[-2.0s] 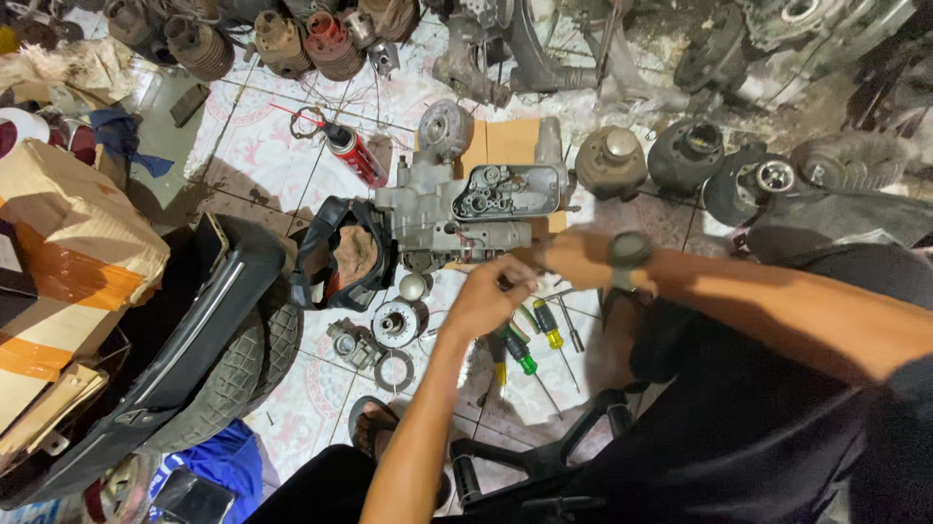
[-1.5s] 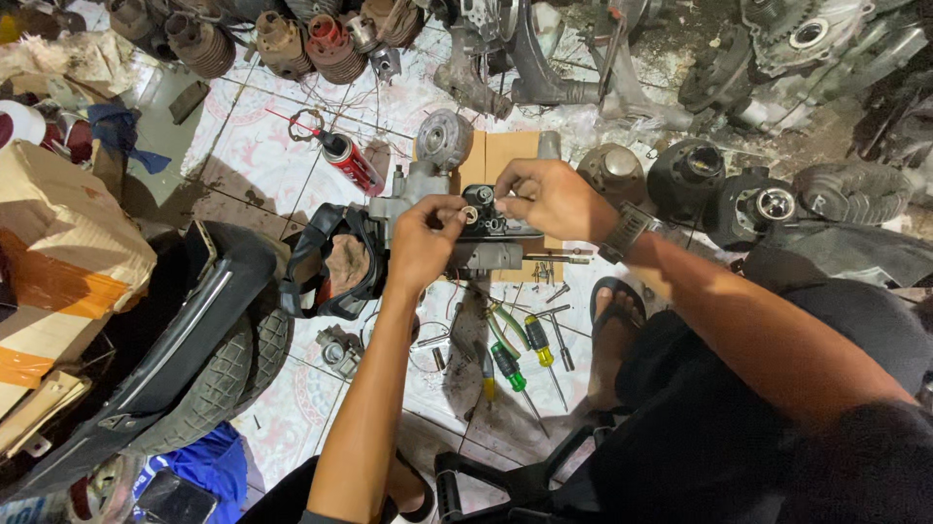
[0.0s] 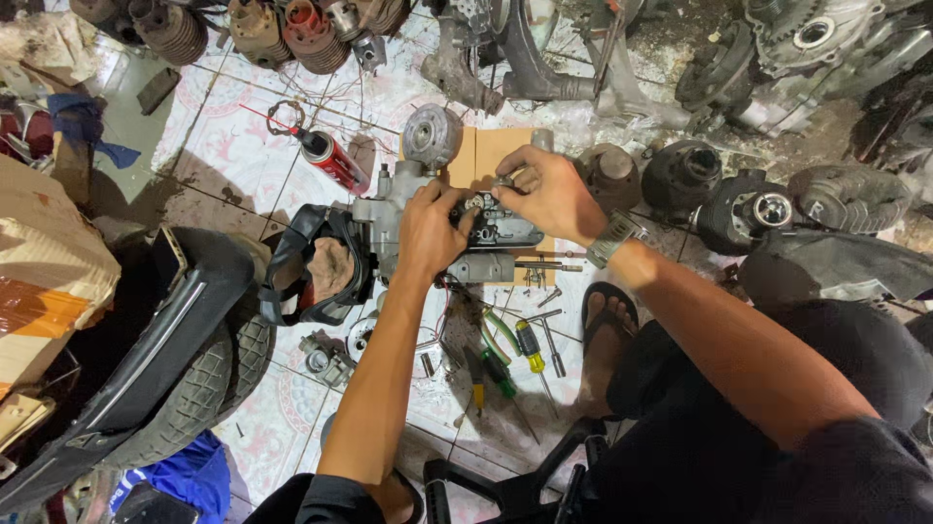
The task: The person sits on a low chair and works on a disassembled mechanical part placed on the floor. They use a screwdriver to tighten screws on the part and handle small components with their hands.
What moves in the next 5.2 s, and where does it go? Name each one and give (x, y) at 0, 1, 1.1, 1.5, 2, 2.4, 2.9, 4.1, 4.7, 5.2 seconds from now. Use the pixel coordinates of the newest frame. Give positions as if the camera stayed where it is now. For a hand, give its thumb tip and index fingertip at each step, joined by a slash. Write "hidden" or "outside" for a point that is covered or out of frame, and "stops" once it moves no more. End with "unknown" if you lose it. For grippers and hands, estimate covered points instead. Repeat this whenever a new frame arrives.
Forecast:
small metal screw: (503, 180) (497, 182) (492, 185) (476, 206) (475, 207) hidden hidden hidden hidden hidden
left hand: (474, 213)/(468, 198) (472, 210)/(473, 204) (464, 202)/(466, 192) (434, 204)/(440, 192) (448, 208)/(452, 195) (472, 218)/(469, 197) stops
right hand: (500, 194)/(499, 172) (495, 194)/(493, 171) (495, 197)/(491, 176) (476, 218)/(468, 201) (477, 220)/(474, 209) (480, 218)/(474, 207) (483, 209)/(480, 210) (477, 209)/(482, 204) (484, 209)/(491, 207) (487, 213)/(489, 209)

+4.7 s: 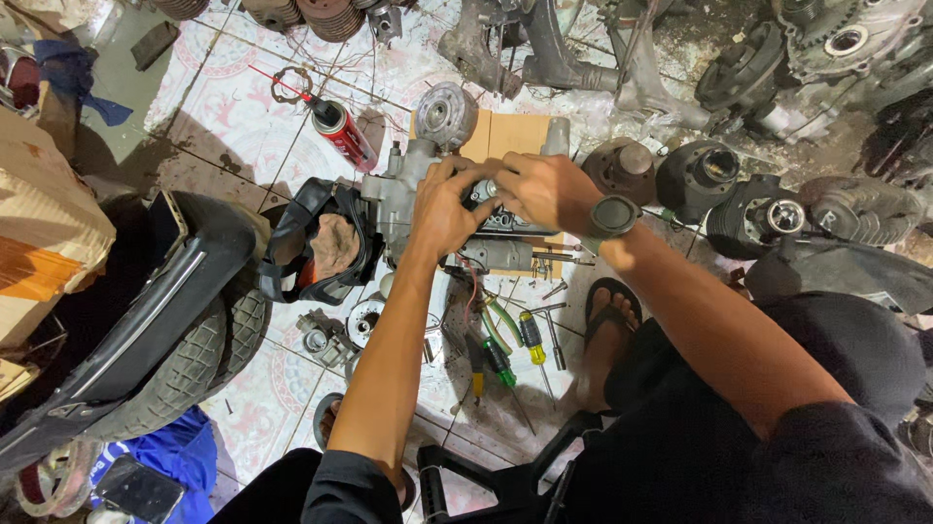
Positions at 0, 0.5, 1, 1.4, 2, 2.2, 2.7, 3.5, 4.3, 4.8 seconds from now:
yellow and black screwdriver: (532, 339) (532, 339) (532, 339) (532, 339) (532, 339) (532, 339) (532, 334) (553, 261) (553, 155) (542, 159)
small round metal part: (484, 189) (484, 191) (484, 193) (487, 192) (486, 192) (498, 190) stops
left hand: (496, 206)/(493, 179) (496, 206)/(493, 180) (494, 207)/(494, 180) (496, 208)/(493, 180) (500, 206)/(497, 177) (503, 207)/(487, 165) (473, 208)/(462, 188) (471, 198)/(488, 170) (488, 200)/(505, 182) (489, 199)/(505, 182)
right hand: (507, 192)/(513, 192) (509, 197)/(512, 193) (502, 199)/(508, 191) (506, 201)/(507, 190) (500, 197)/(504, 184) (504, 260)/(514, 271) (518, 353)/(522, 315) (534, 316)/(523, 225) (554, 174)/(551, 102) (548, 178)/(532, 104)

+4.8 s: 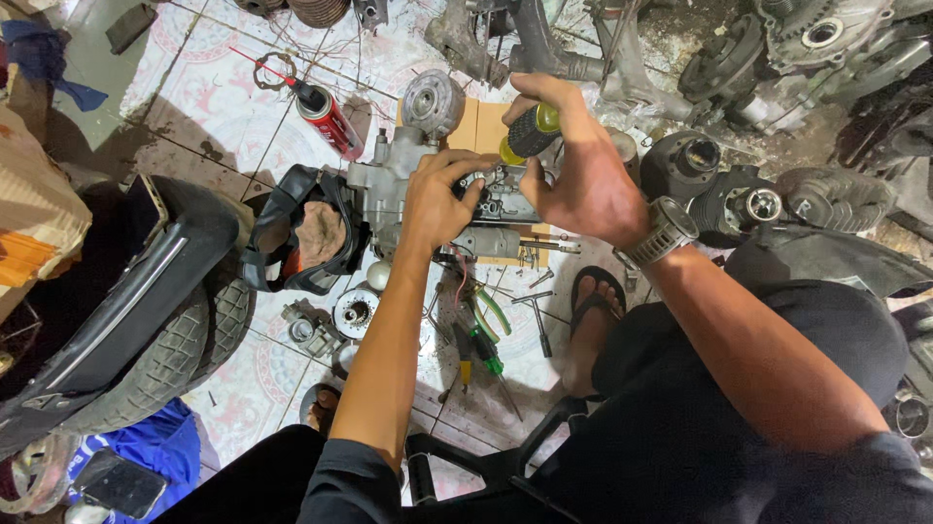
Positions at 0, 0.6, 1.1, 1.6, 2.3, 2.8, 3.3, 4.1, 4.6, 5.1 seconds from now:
right hand: (534, 156)/(518, 78) (542, 159)/(513, 89) (513, 157)/(524, 93) (493, 155)/(524, 115) (499, 151)/(511, 122) (511, 155)/(497, 107) (499, 155)/(507, 111) (502, 160)/(508, 111) (508, 160)/(562, 149) (509, 160)/(533, 133)

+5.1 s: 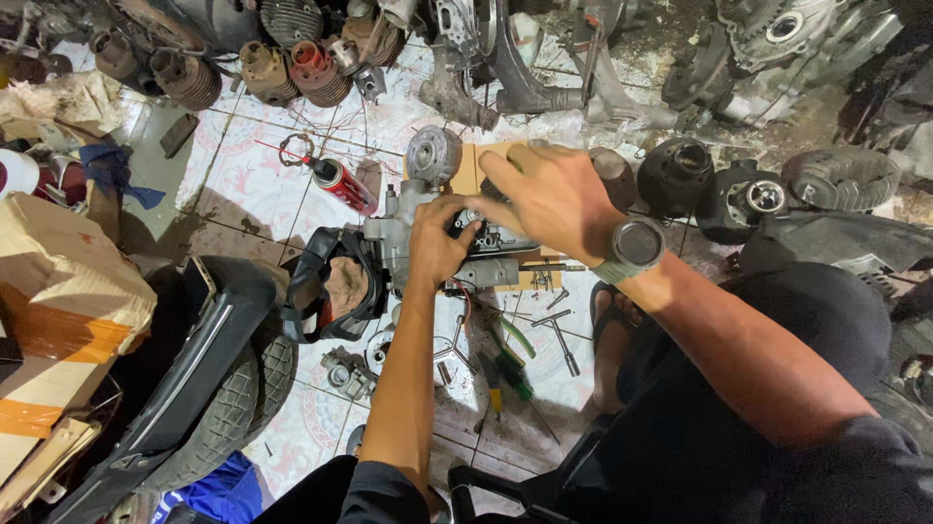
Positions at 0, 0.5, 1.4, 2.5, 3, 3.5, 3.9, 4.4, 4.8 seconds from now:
right hand: (478, 202)/(495, 177) (478, 203)/(480, 171) (497, 209)/(524, 183) (489, 204)/(526, 174) (468, 209)/(505, 194) (496, 212)/(500, 178) (496, 209)/(507, 169) (502, 216)/(494, 177) (487, 201)/(509, 170)

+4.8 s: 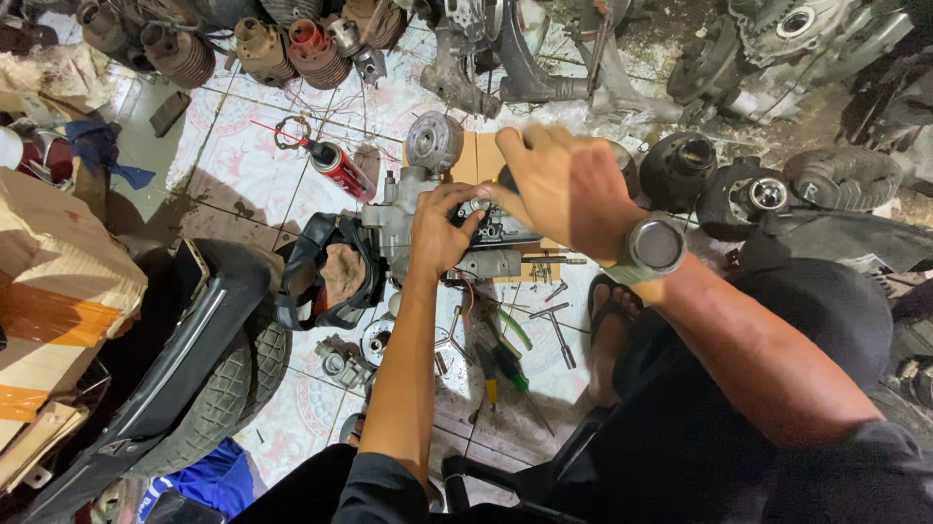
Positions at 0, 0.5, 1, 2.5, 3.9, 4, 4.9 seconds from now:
yellow and black screwdriver: (507, 179) (500, 175) (489, 178) (516, 167) (490, 191) (489, 187) (504, 173)
right hand: (495, 189)/(518, 157) (485, 186)/(512, 164) (468, 190)/(482, 160) (488, 174)/(509, 149) (479, 208)/(488, 174) (485, 200)/(484, 169) (487, 165)/(461, 163)

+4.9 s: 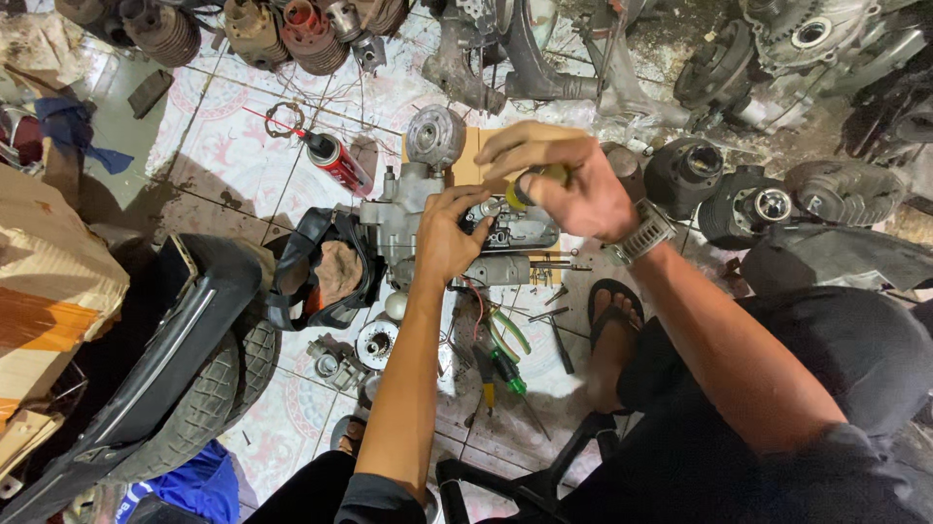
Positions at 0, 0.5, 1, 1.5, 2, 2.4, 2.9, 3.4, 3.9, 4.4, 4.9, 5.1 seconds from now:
yellow and black screwdriver: (532, 186) (530, 177) (529, 182) (543, 172) (528, 175) (552, 218) (511, 352) (524, 325) (525, 313) (523, 322) stops
left hand: (488, 222)/(489, 195) (489, 222)/(488, 195) (489, 223)/(490, 195) (489, 223)/(490, 198) (490, 221)/(489, 195) (454, 227)/(452, 201) (422, 376)/(423, 358) (450, 399)/(442, 378) (447, 402)/(443, 385) (452, 391)/(449, 378) stops
right hand: (515, 178)/(486, 174) (512, 166)/(498, 179) (529, 161)/(505, 168) (543, 146)/(521, 159) (523, 147)/(505, 165) (532, 218)/(525, 197) (508, 378)/(511, 347) (521, 349)/(520, 346) (526, 344)/(521, 335) (525, 357)/(517, 346) (531, 357)/(521, 336) (531, 357)/(521, 332)

